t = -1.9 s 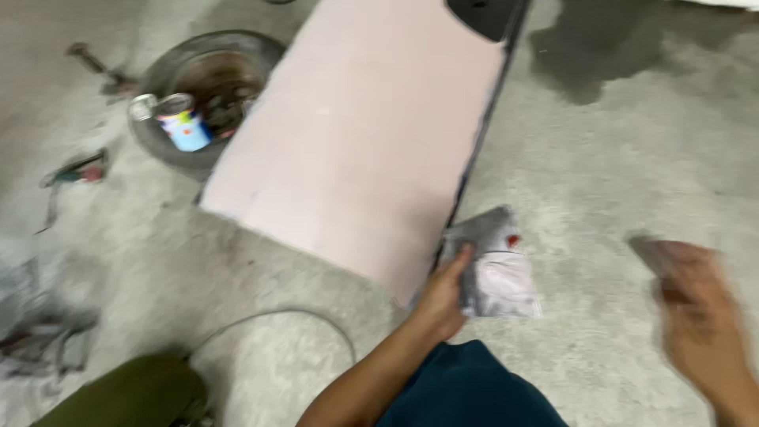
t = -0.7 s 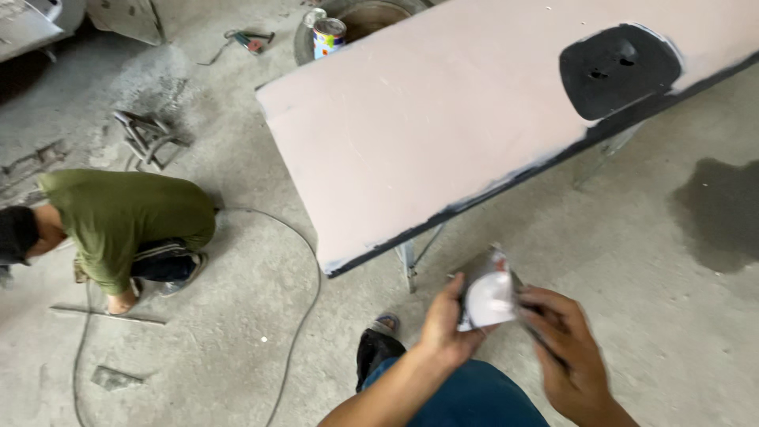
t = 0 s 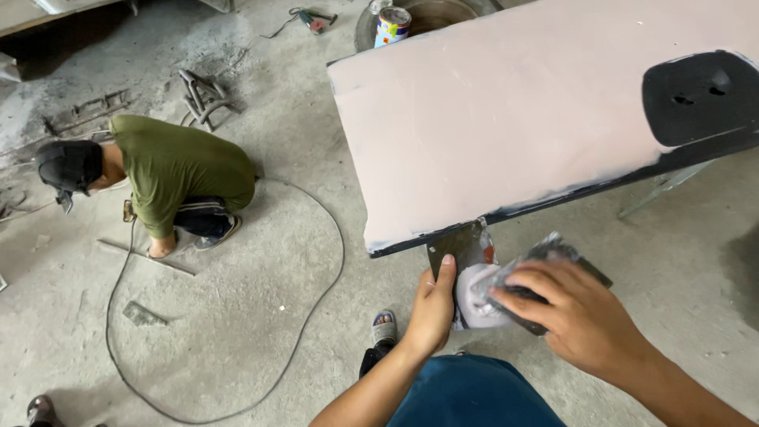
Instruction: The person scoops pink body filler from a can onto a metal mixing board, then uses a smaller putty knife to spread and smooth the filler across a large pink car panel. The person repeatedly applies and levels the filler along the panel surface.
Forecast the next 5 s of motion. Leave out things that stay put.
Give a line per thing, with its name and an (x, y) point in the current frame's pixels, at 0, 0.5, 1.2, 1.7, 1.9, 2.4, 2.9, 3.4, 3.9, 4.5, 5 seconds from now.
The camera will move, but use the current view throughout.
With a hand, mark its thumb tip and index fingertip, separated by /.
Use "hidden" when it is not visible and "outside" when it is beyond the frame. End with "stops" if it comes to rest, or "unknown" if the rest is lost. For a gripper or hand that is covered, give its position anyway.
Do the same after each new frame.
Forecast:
metal mixing board with pink filler: (467, 274) (438, 262) (429, 267) (440, 277) (417, 263) (433, 276) (426, 262) (405, 255) (429, 274) (427, 261) (410, 245)
dark flat putty knife: (548, 280) (504, 317) (516, 256) (495, 250) (467, 305) (485, 286) (505, 251) (462, 297) (473, 276) (495, 253) (483, 290)
left hand: (450, 261)/(474, 264) (412, 245)/(436, 255) (397, 252)/(418, 244) (423, 262)/(441, 269) (398, 245)/(421, 250) (404, 260)/(433, 255) (400, 248)/(423, 240) (381, 235)/(402, 239) (403, 258)/(430, 254) (406, 249)/(429, 244) (381, 229)/(399, 225)
right hand: (548, 313)/(496, 289) (526, 341)/(472, 336) (524, 277)/(488, 262) (501, 272)/(455, 263) (479, 330)/(434, 328) (486, 294)/(462, 269) (503, 280)/(458, 263) (460, 322)/(427, 319) (478, 289)/(454, 265) (496, 270)/(456, 264) (478, 314)/(448, 309)

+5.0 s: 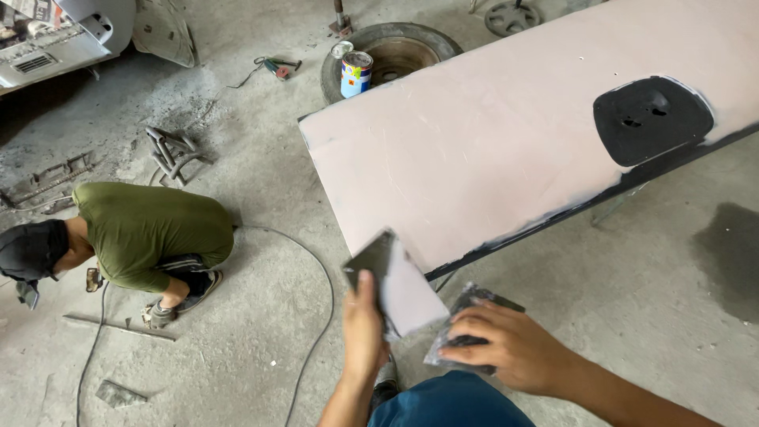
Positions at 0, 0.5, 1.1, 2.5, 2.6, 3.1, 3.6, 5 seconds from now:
metal mixing board with pink filler: (395, 286) (427, 297) (429, 301) (406, 290) (391, 278) (415, 294) (417, 288) (407, 282)
dark flat putty knife: (472, 327) (485, 296) (492, 280) (463, 324) (475, 319) (478, 286) (485, 272) (482, 291)
left hand: (363, 274)/(381, 267) (396, 280)/(425, 275) (410, 287)/(431, 282) (383, 275)/(406, 273) (360, 269)/(385, 263) (380, 279)/(407, 271) (392, 277)/(411, 269) (381, 273)/(400, 260)
right hand: (471, 353)/(440, 352) (493, 306)/(457, 287) (496, 297)/(450, 297) (466, 347)/(431, 351) (482, 342)/(444, 343) (495, 303)/(451, 285) (490, 295)/(444, 290) (480, 319)/(438, 311)

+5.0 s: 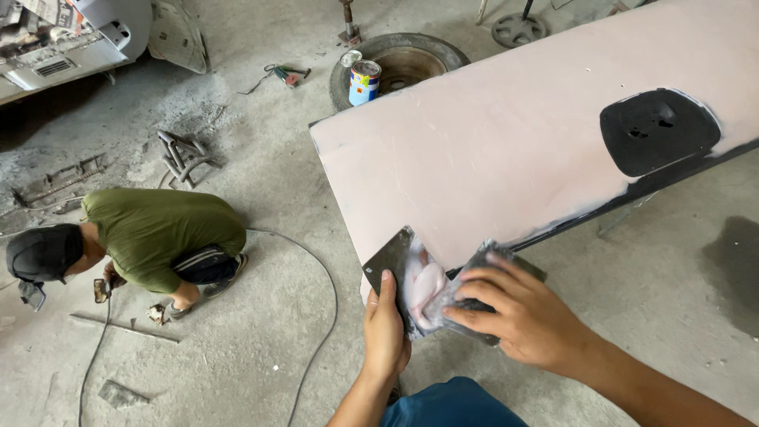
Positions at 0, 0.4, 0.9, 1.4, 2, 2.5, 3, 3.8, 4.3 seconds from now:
metal mixing board with pink filler: (410, 282) (420, 289) (413, 285) (417, 284) (423, 292) (416, 296) (416, 283) (385, 271) (428, 294)
dark flat putty knife: (485, 291) (477, 270) (485, 311) (506, 261) (465, 285) (475, 320) (489, 288) (483, 322) (522, 283)
left hand: (385, 273)/(404, 261) (408, 285)/(422, 283) (382, 272)/(406, 266) (384, 273)/(404, 262) (405, 278)/(422, 276) (390, 283)/(413, 275) (394, 273)/(414, 264) (363, 266)/(383, 259) (396, 280)/(418, 274)
right hand: (483, 318)/(442, 311) (481, 302)/(434, 300) (482, 324)/(468, 307) (509, 286)/(466, 281) (470, 300)/(432, 307) (480, 337)/(467, 320) (495, 307)/(457, 301) (486, 342)/(451, 340) (536, 306)/(484, 291)

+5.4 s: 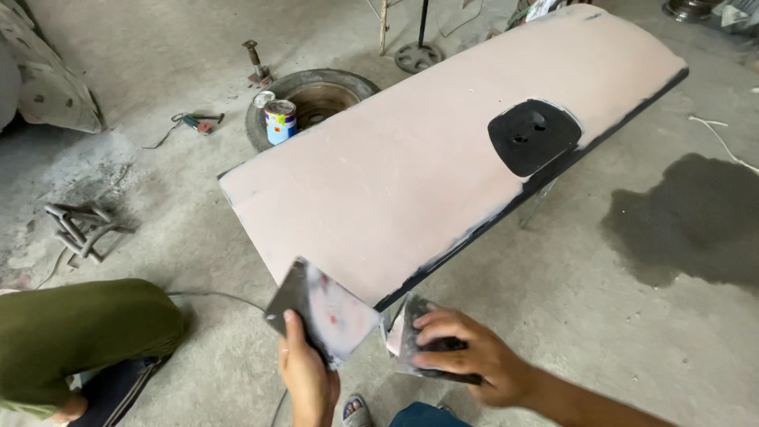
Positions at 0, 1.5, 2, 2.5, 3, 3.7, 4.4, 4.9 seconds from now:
metal mixing board with pink filler: (323, 312) (352, 291) (382, 312) (388, 309) (367, 297) (387, 313) (381, 313) (393, 321)
dark flat putty knife: (432, 339) (447, 317) (466, 286) (448, 294) (447, 326) (463, 285) (432, 337) (440, 333)
left hand: (297, 317)/(314, 299) (327, 292)/(347, 286) (347, 302)/(369, 289) (366, 302)/(387, 291) (338, 292)/(359, 288) (353, 303)/(373, 292) (364, 300)/(386, 298) (366, 310)/(390, 303)
right hand: (440, 363)/(417, 360) (450, 340)/(421, 343) (473, 300)/(428, 293) (457, 304)/(417, 313) (459, 350)/(423, 359) (462, 311)/(425, 312) (427, 372)/(408, 378) (442, 344)/(412, 326)

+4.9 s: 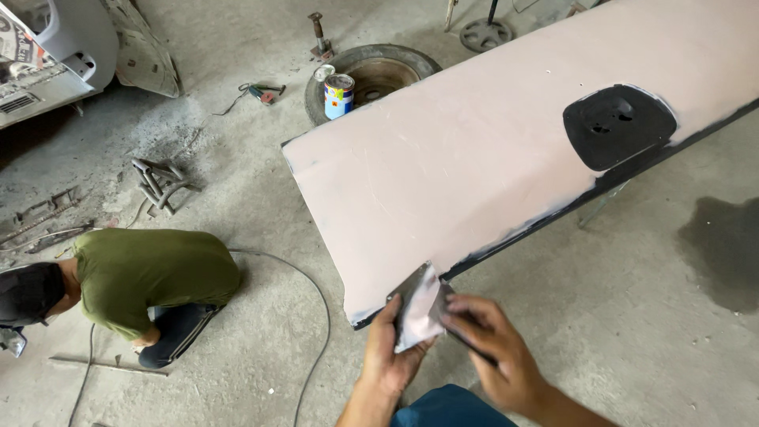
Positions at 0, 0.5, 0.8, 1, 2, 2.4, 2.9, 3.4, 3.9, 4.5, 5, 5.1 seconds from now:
metal mixing board with pink filler: (417, 308) (404, 297) (422, 307) (407, 300) (407, 292) (433, 302) (381, 300) (426, 321) (392, 288) (431, 293) (439, 303) (429, 297)
dark flat putty knife: (466, 324) (481, 290) (471, 271) (459, 318) (487, 299) (489, 276) (470, 331) (501, 277) (491, 332) (527, 280) (499, 265) (476, 298)
left hand: (393, 294)/(416, 291) (379, 287)/(398, 275) (399, 295)/(415, 286) (397, 286)/(414, 288) (384, 285)/(402, 271) (415, 293)/(431, 290) (358, 296)/(379, 289) (401, 298)/(414, 296) (367, 281)/(382, 275) (399, 278)/(419, 272) (420, 290)/(440, 291) (416, 286)/(434, 291)
right hand: (467, 336)/(439, 314) (472, 318)/(435, 314) (472, 305)/(434, 307) (444, 348)/(420, 353) (491, 316)/(450, 316) (482, 303)/(446, 306) (461, 362)/(447, 350) (500, 302)/(462, 295) (485, 358)/(466, 349) (521, 309)/(485, 293) (491, 289)/(452, 295) (471, 310)/(438, 321)

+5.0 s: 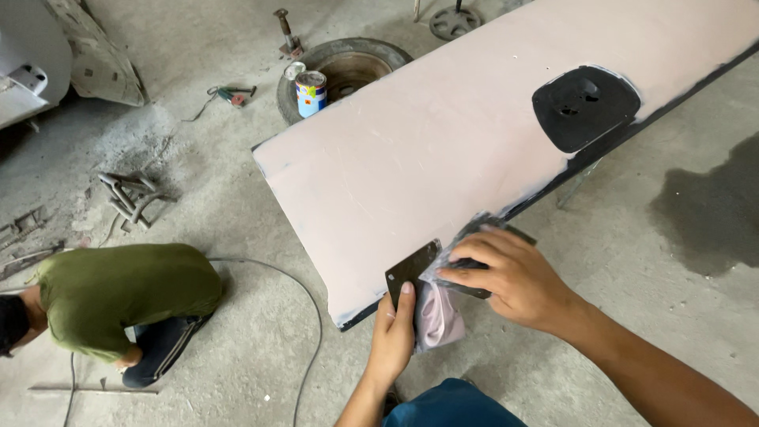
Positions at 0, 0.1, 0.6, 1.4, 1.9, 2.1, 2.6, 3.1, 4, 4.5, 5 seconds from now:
metal mixing board with pink filler: (425, 297) (414, 291) (400, 290) (390, 291) (365, 287) (384, 294) (389, 291) (407, 292) (403, 298) (394, 293) (380, 283)
dark flat putty knife: (480, 254) (460, 289) (473, 315) (456, 271) (451, 317) (459, 308) (471, 263) (461, 262) (475, 281) (458, 280) (461, 312)
left hand: (404, 285)/(425, 285) (400, 281)/(419, 285) (370, 283)/(394, 274) (366, 284)/(386, 269) (340, 282)/(366, 278) (353, 289)/(376, 279) (358, 285)/(377, 270) (389, 289)/(408, 281) (368, 288)/(390, 276) (373, 287)/(393, 274) (355, 278)/(378, 272)
right hand: (474, 279)/(435, 288) (455, 302)/(423, 316) (470, 327)/(450, 314) (461, 297)/(418, 300) (455, 342)/(425, 345) (458, 330)/(439, 317) (470, 293)/(434, 291) (457, 291)/(420, 301) (490, 293)/(445, 283) (463, 299)/(428, 302) (476, 331)/(434, 343)

